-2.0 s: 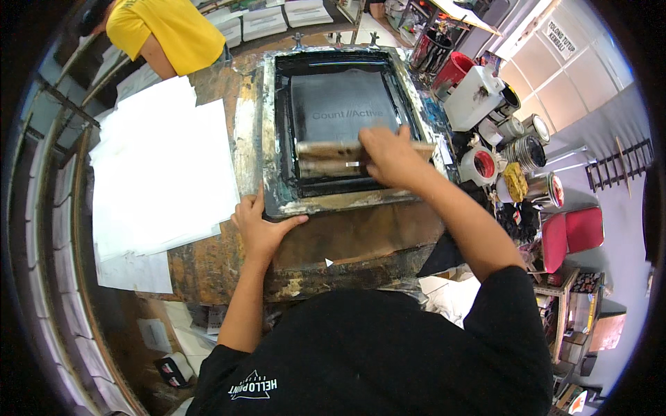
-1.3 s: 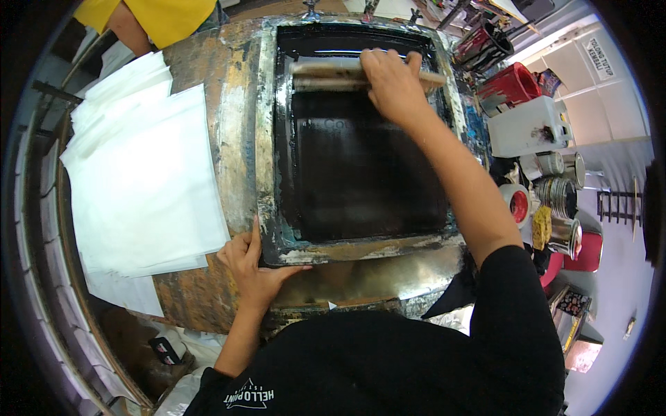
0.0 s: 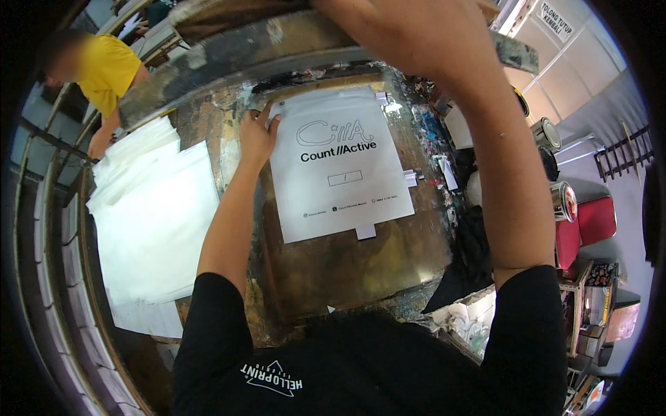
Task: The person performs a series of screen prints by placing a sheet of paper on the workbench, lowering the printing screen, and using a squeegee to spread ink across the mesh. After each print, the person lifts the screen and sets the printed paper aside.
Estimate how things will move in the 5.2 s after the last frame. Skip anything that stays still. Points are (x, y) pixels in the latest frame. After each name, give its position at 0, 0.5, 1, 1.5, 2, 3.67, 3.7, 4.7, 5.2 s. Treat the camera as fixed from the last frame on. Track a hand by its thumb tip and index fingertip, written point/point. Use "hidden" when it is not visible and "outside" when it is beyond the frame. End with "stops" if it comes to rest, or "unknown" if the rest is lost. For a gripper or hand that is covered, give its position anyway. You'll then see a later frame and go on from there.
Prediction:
wooden squeegee: (302, 8) (293, 4) (339, 24) (337, 12) (299, 59) (327, 84) (327, 85) (359, 208) (351, 130)
screen printing frame: (312, 47) (286, 41) (306, 69) (305, 66) (311, 78) (332, 161) (332, 161) (338, 152) (339, 142)
white paper sheet: (339, 164) (296, 171) (154, 211) (155, 211) (155, 211) hidden hidden hidden hidden
white paper sheet: hidden hidden hidden (177, 246) (326, 163) hidden hidden hidden (340, 212)
left hand: (278, 118)/(268, 109) (208, 161)/(209, 164) (146, 241)/(129, 241) (204, 232)/(207, 225) (385, 244)/(364, 187) (312, 282)/(256, 243) (312, 282)/(256, 243) (308, 267)/(261, 236) (242, 204)/(195, 182)
right hand: outside/(354, 4) outside (345, 21)/outside (334, 14)/(361, 0) outside/(373, 33) (334, 88)/(322, 73) (335, 92)/(324, 76) (365, 217)/(357, 203) (337, 147)/(360, 116)

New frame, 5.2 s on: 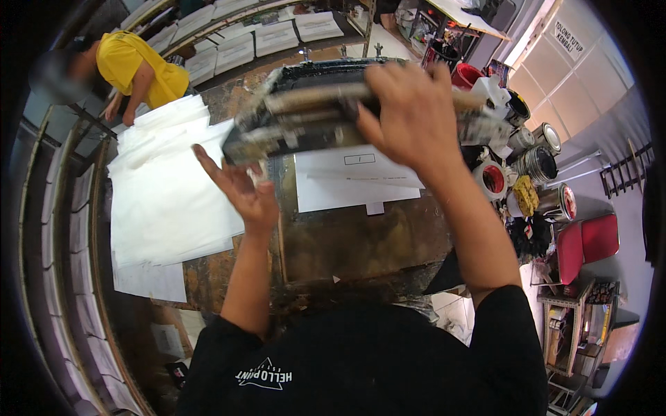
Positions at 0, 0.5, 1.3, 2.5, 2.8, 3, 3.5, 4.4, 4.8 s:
wooden squeegee: (369, 101) (349, 14) (368, 52) (369, 110) (369, 124) (374, 166) (361, 153) (377, 184) (367, 45)
screen printing frame: (359, 109) (341, 40) (340, 81) (345, 60) (351, 122) (352, 144) (353, 146) (355, 138) (346, 79)
white paper sheet: (356, 166) (355, 152) (110, 168) (110, 168) (110, 168) (110, 168) hidden hidden hidden
white paper sheet: hidden hidden hidden (358, 144) (351, 190) stops
left hand: (270, 161)/(229, 139) (300, 104)/(296, 102) (206, 229)/(175, 214) (399, 213)/(384, 163) (282, 191)/(242, 153) (312, 232)/(274, 199) (314, 249)/(278, 212) (310, 228)/(266, 195) (274, 122)/(256, 111)
right hand: (357, 113)/(377, 91) outside/(379, 16) (367, 52)/(381, 31) (322, 7)/(380, 42) (368, 135)/(374, 106) (381, 178)/(372, 154) (372, 155)/(361, 144) (377, 194)/(374, 172) (356, 47)/(382, 38)

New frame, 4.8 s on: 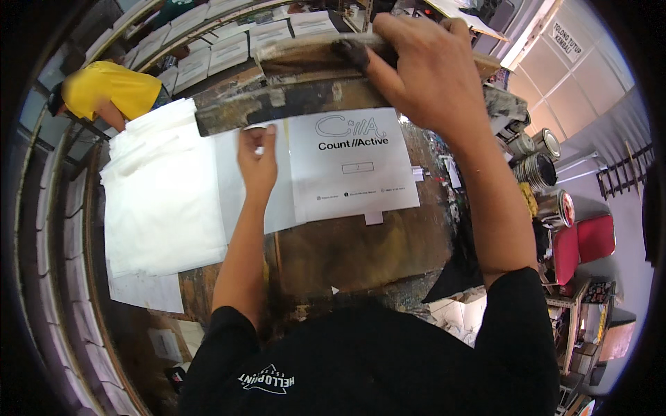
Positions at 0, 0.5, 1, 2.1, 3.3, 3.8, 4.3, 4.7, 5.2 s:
wooden squeegee: (373, 52) outside (365, 35) hidden (358, 115) (348, 99) (362, 174) (371, 201) (363, 53)
screen printing frame: (349, 88) (364, 27) (336, 71) (378, 71) (351, 147) (349, 152) (352, 150) (353, 148) (344, 88)
white paper sheet: (353, 161) (363, 138) (217, 201) (253, 181) hidden hidden hidden hidden hidden
white paper sheet: (245, 182) (245, 182) (245, 182) (353, 157) hidden hidden hidden hidden (340, 154)
left hand: (269, 129)/(250, 117) (294, 100)/(290, 101) (151, 224)/(155, 230) (406, 240)/(389, 188) (310, 256)/(270, 219) (311, 263)/(272, 222) (309, 257)/(275, 221) (308, 246)/(272, 214) (269, 127)/(257, 119)
right hand: (361, 54)/(389, 44) outside/(390, 12) (356, 33)/(379, 18) (346, 27)/(388, 57) (372, 125)/(362, 107) (356, 101)/(345, 86) (368, 176)/(360, 165) (364, 217)/(369, 196) (349, 60)/(382, 46)

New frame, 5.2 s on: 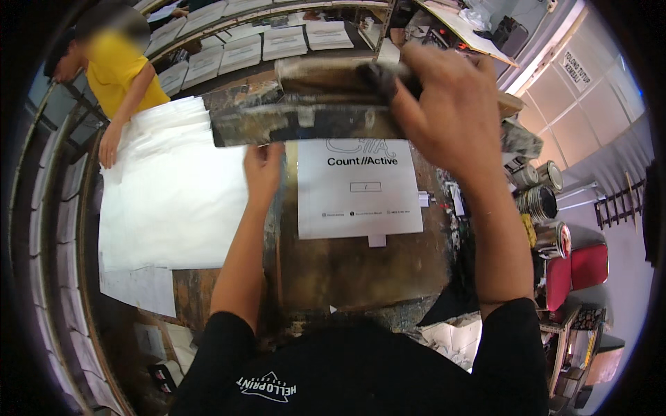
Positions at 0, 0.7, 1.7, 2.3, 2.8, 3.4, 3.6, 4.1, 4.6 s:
wooden squeegee: (393, 80) (395, 48) (394, 69) (389, 133) (384, 168) (368, 188) (362, 133) (369, 150) (400, 137)
screen printing frame: (369, 114) (360, 80) (378, 102) (378, 88) (371, 154) (359, 172) (358, 173) (363, 171) (375, 142)
white paper sheet: (359, 182) (254, 192) (200, 209) (200, 209) hidden hidden hidden hidden hidden
white paper sheet: hidden hidden (338, 171) (351, 179) (175, 180) stops
left hand: (280, 138)/(268, 128) (178, 197)/(181, 203) (390, 255)/(380, 199) (417, 264)/(410, 207) (295, 231)/(255, 185) (312, 277)/(276, 234) (312, 281)/(273, 235) (312, 273)/(269, 229) (273, 190)/(230, 154)
right hand: (380, 86)/(412, 74) (395, 47)/(414, 26) (370, 58)/(410, 81) (359, 33)/(422, 77) (383, 181)/(387, 148) (376, 188)/(369, 181) (369, 135)/(361, 122) (377, 158)/(367, 133) (387, 150)/(408, 124)

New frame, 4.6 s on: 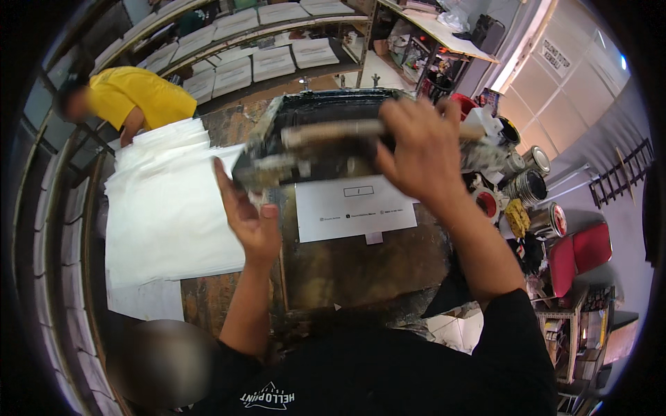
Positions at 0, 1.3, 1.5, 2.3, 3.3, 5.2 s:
wooden squeegee: (380, 134) (378, 72) (367, 54) hidden (352, 114) (368, 53)
screen printing frame: (359, 140) (349, 103) (344, 90) (362, 85) (352, 175) (349, 85)
white paper sheet: hidden hidden (219, 238) (368, 165) hidden (349, 176)
left hand: (273, 192)/(233, 164) (196, 236)/(175, 223) (289, 279)/(269, 234) (411, 266)/(404, 217) (317, 278)/(274, 238) (304, 140)/(299, 136)
right hand: (370, 147)/(386, 121) (372, 67)/(387, 49) (363, 63)/(376, 51) (340, 37)/(387, 60) (356, 120)/(350, 106) (358, 59)/(379, 44)

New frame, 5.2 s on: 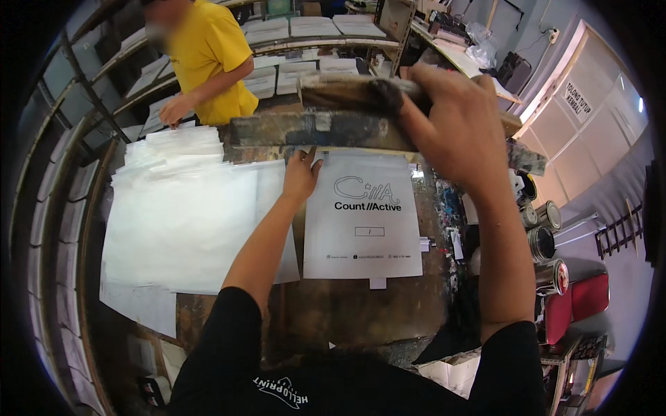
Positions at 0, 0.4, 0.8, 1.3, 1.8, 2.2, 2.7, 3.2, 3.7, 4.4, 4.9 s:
wooden squeegee: (406, 97) (394, 67) (407, 99) (399, 111) (395, 103) (392, 97) (377, 254) (367, 208) (371, 147) (404, 132) hidden
screen printing frame: (380, 130) (368, 99) (372, 129) (370, 142) (382, 125) (395, 129) (366, 210) (359, 212) (355, 211) (376, 165) (347, 102)
white paper sheet: (363, 216) (336, 203) (211, 215) (195, 226) (195, 226) (195, 226) hidden hidden hidden hidden hidden
white paper sheet: (268, 213) (268, 213) (268, 213) (319, 213) (365, 213) (367, 218) (367, 218) (367, 218) (367, 218) (367, 218) (363, 211)
left hand: (320, 164)/(316, 159) (262, 171)/(261, 174) (145, 214)/(144, 221) (348, 297)/(331, 246) (407, 306)/(399, 253) (387, 265)/(368, 215) (314, 299)/(278, 259) (313, 312)/(279, 265) (316, 310)/(279, 263) (293, 176)/(274, 161) (314, 159)/(310, 160)
right hand: (395, 103)/(419, 87) (391, 65)/(415, 51) (398, 104)/(422, 84) (388, 106)/(418, 104) (379, 71)/(422, 107) (372, 82)/(417, 117) (383, 264)/(379, 241) (377, 219)/(370, 200) (377, 161)/(370, 138) (392, 130)/(417, 107) (410, 43)/(422, 61)

